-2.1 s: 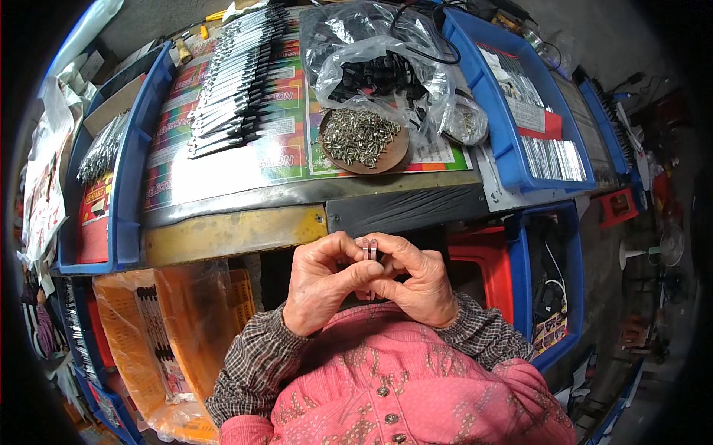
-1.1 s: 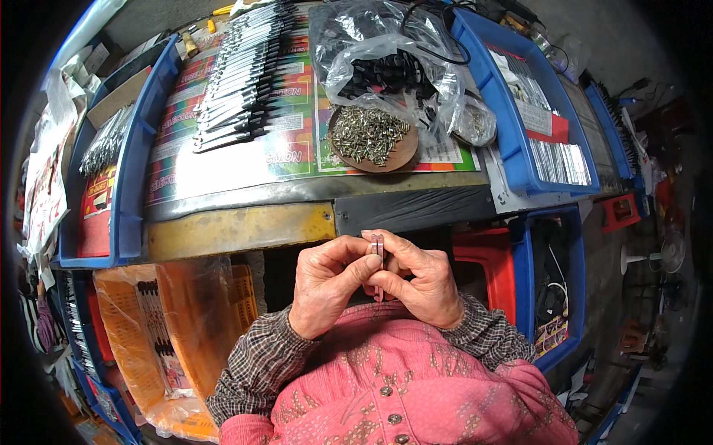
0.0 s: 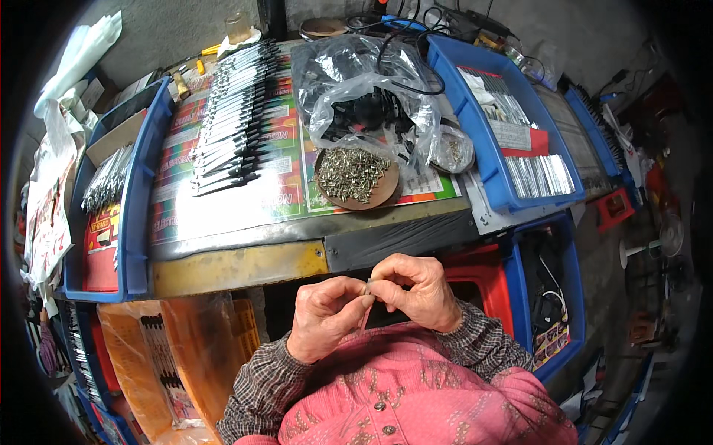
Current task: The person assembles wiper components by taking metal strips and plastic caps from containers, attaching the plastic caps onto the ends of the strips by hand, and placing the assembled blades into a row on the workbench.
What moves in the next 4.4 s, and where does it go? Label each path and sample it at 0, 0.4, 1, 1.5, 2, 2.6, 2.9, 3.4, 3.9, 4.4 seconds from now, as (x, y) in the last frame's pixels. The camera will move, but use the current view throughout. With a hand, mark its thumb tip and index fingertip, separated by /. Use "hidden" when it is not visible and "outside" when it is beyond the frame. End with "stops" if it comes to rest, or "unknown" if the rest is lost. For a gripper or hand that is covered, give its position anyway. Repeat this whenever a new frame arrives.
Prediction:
pair of silver metal strips: (367, 305) (374, 294) (355, 275) (348, 272) (351, 272) (362, 290) (368, 296) (367, 296) (369, 299) (371, 306)
black plastic cap: hidden hidden hidden hidden (408, 147) (402, 259) (399, 272) (392, 278) (382, 288) (379, 301)
left hand: (369, 299)/(371, 297) (371, 308)/(374, 297) (356, 281)/(353, 270) (343, 280)/(342, 269) (346, 280)/(347, 269) (361, 295)/(361, 284) (366, 302)/(367, 292) (361, 303)/(363, 291) (363, 305)/(367, 292) (367, 313)/(368, 301)
right hand: (371, 284)/(372, 286) (379, 296)/(374, 286) (389, 235)/(392, 223) (410, 151)/(411, 138) (412, 146)/(413, 142) (401, 266)/(397, 245) (398, 279)/(398, 258) (393, 279)/(389, 266) (380, 282)/(375, 277) (379, 301)/(374, 292)

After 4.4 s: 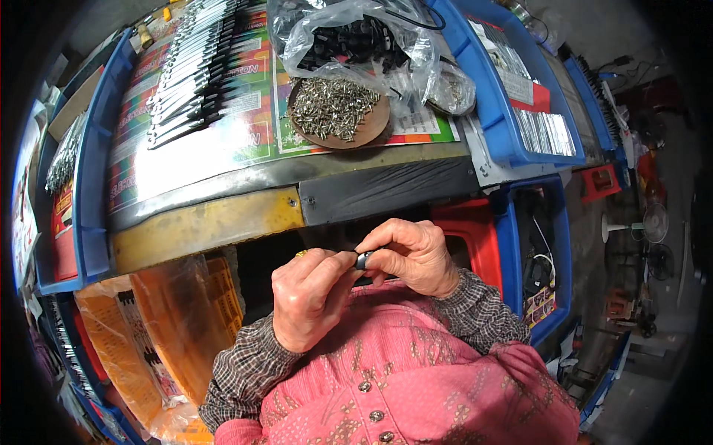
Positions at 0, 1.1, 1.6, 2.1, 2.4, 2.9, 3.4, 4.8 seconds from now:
pair of silver metal strips: (355, 265) (358, 281) (359, 278) (351, 259) (329, 244) (314, 240) (315, 242) hidden
black plastic cap: (364, 259) (372, 275) (373, 272) (367, 252) (345, 237) (328, 232) (331, 235) (351, 261)
small metal screw: hidden hidden hidden hidden hidden (354, 147) (358, 154) (354, 254)
left hand: (350, 273)/(352, 260) (358, 285)/(355, 274) (358, 283)/(356, 272) (350, 263)/(350, 251) (329, 248)/(329, 237) (315, 244)/(309, 231) (315, 248)/(311, 236) (345, 272)/(339, 260)
right hand: (365, 260)/(359, 249) (370, 280)/(367, 266) (371, 278)/(369, 263) (366, 261)/(365, 238) (371, 174)/(371, 151) (364, 155)/(361, 139) (368, 156)/(373, 147) (361, 253)/(367, 247)

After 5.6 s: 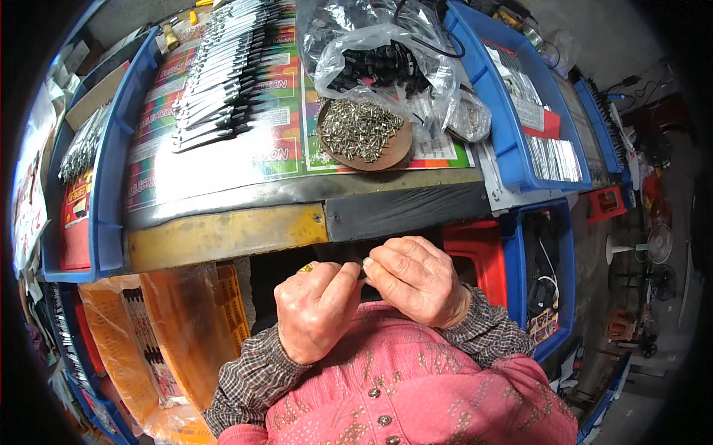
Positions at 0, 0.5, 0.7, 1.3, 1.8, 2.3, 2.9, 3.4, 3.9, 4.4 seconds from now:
pair of silver metal strips: hidden hidden hidden (333, 255) (336, 255) (337, 257) (338, 258) (337, 259) (345, 268) hidden
black plastic cap: (363, 274) (373, 269) (376, 261) (349, 249) (350, 249) (352, 250) (352, 253) (351, 253) (355, 263) (350, 266)
small metal screw: hidden hidden hidden hidden hidden (381, 166) (387, 163) (382, 188) (358, 259) hidden
left hand: (354, 280)/(356, 266) (359, 277)/(363, 261) (358, 272)/(360, 257) (328, 262)/(329, 247) (332, 263)/(331, 247) (334, 265)/(333, 252) (334, 267)/(333, 254) (336, 266)/(333, 253) (347, 275)/(344, 262) (343, 276)/(342, 265)
right hand: (375, 280)/(373, 264) (375, 267)/(374, 260) (381, 242)/(383, 229) (381, 177)/(378, 157) (385, 173)/(385, 162) (386, 171)/(390, 163) (392, 169)/(392, 155) (387, 188)/(392, 180) (360, 266)/(365, 251) (362, 280)/(359, 266)

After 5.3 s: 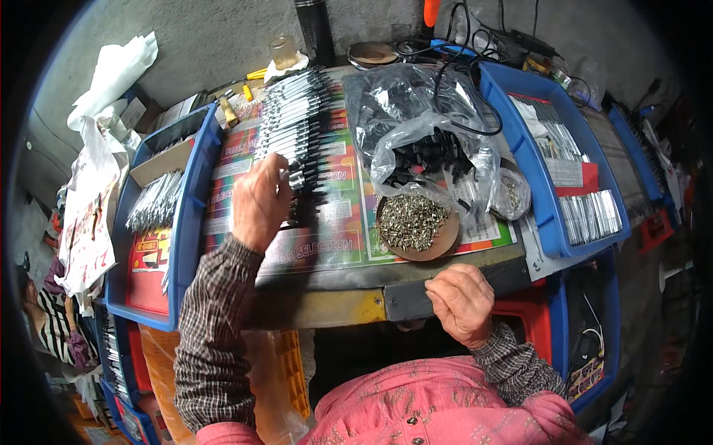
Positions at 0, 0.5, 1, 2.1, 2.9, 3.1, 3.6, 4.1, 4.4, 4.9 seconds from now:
black plastic cap: (292, 174) (308, 126) (309, 123) hidden hidden hidden hidden hidden hidden hidden
silver metal strip: hidden hidden hidden hidden hidden hidden hidden hidden (158, 224) (239, 238)
left hand: (282, 176)/(282, 167) (296, 132)/(300, 123) (297, 127)/(305, 118) (203, 222)/(205, 216) (174, 244)/(173, 244) (159, 237)/(158, 237) (149, 236)/(147, 222) (143, 230)/(141, 225) (157, 237)/(152, 218) (242, 260)/(244, 246)
right hand: (431, 292)/(433, 282) (431, 296)/(433, 285) (430, 298)/(432, 285) (438, 281)/(438, 273) (441, 281)/(440, 275) (460, 281)/(464, 274) (578, 216)/(580, 212) (568, 199)/(564, 187) (566, 201)/(566, 191) (571, 206)/(574, 194)

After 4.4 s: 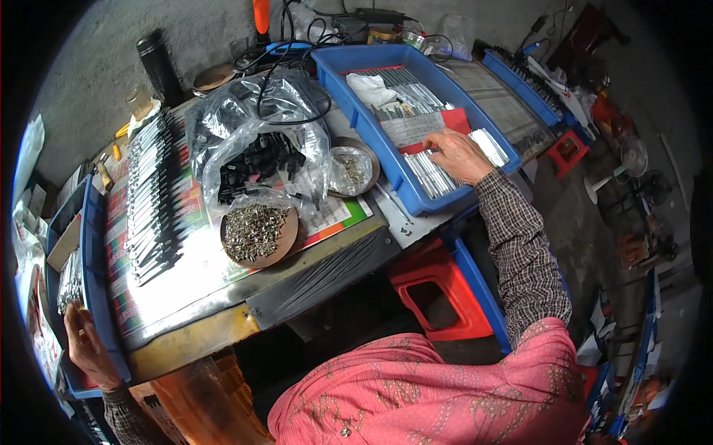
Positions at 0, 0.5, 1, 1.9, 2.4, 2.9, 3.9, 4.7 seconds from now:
silver metal strip: (77, 306) (128, 296) (172, 307) (281, 340) (292, 335) (294, 335) (300, 353) (283, 315)
silver metal strip: hidden (439, 148) (438, 151) (303, 333) (297, 333) (298, 333) (304, 354) (287, 318)
left hand: (80, 318)/(71, 301) (137, 315)/(133, 302) (182, 323)/(177, 314) (280, 340)/(282, 331) (290, 340)/(293, 329) (290, 339)/(293, 328) (303, 350)/(307, 344) (291, 322)/(280, 313)
right hand: (432, 155)/(430, 145) (439, 158)/(440, 145) (442, 159)/(446, 155) (306, 345)/(279, 314) (304, 344)/(275, 314) (305, 344)/(275, 314) (304, 343)/(288, 331) (288, 307)/(288, 298)

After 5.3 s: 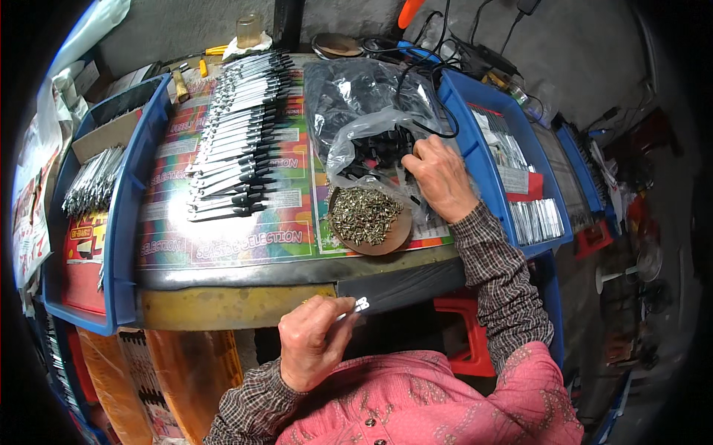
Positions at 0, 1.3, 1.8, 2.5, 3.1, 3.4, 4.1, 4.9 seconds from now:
silver metal strip: (352, 307) (367, 325) (377, 333) (377, 343) (370, 349) (373, 355) (374, 356) hidden
silver metal strip: (355, 311) (370, 328) (380, 336) (379, 346) (372, 351) (374, 358) (376, 358) hidden
black plastic cap: hidden (398, 304) (393, 321) (387, 335) (383, 342) (385, 350) stops
left hand: (351, 314)/(350, 304) (362, 333)/(365, 322) (369, 340)/(374, 331) (371, 349)/(375, 339) (367, 352)/(370, 344) (370, 360)/(372, 351) stops
right hand: (414, 168)/(415, 169) (400, 310)/(398, 291) (397, 323)/(391, 310) (391, 332)/(385, 328) (383, 348)/(381, 333) (383, 355)/(382, 343) stops

